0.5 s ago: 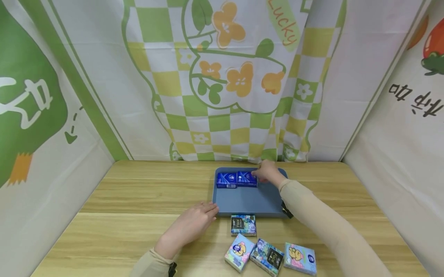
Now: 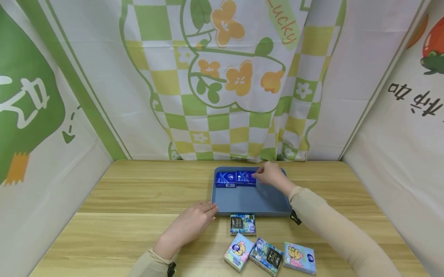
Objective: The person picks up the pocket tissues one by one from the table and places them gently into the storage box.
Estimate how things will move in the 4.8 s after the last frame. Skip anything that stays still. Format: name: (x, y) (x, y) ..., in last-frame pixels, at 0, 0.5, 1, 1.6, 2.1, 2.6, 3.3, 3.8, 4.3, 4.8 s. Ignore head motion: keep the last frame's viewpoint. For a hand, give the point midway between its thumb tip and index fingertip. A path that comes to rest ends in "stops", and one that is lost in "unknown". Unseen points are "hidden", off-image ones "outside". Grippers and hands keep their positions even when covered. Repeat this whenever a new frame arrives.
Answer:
right hand: (248, 175) (252, 180) (258, 187) (267, 203) (270, 213) (280, 230) (290, 246) stops

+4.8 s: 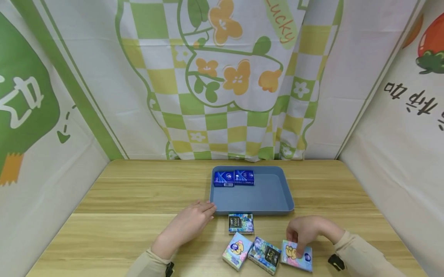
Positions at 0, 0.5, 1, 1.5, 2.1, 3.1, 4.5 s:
light blue cartoon tissue pack: (297, 255) (295, 246) (294, 235) (293, 227) (289, 215) (281, 197) (278, 182)
right hand: (288, 248) (284, 239) (282, 230) (281, 221) (278, 210) (274, 193) (271, 178)

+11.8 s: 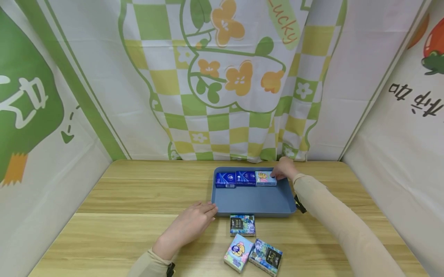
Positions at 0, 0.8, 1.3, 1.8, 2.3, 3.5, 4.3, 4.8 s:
right hand: (268, 172) (268, 172) (268, 173) (266, 172) (265, 179) (264, 210) (261, 234) (264, 247)

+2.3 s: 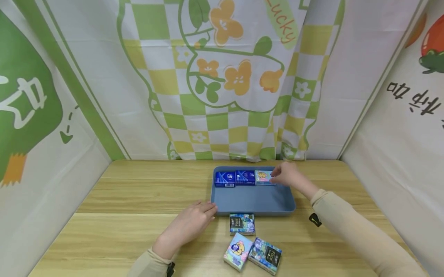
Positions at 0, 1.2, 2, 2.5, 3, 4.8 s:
right hand: (264, 178) (263, 209) (261, 233) (263, 246) stops

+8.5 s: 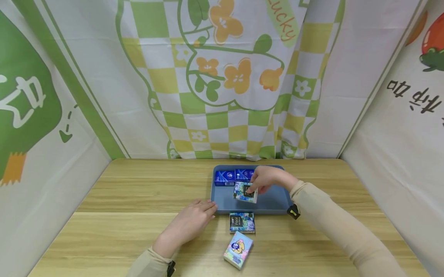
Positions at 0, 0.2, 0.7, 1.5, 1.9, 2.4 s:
blue-green floral tissue pack with black label: (246, 192) (244, 192) (241, 191) (234, 187) (232, 188) (230, 189)
right hand: (242, 188) (240, 188) (238, 189) (231, 184) stops

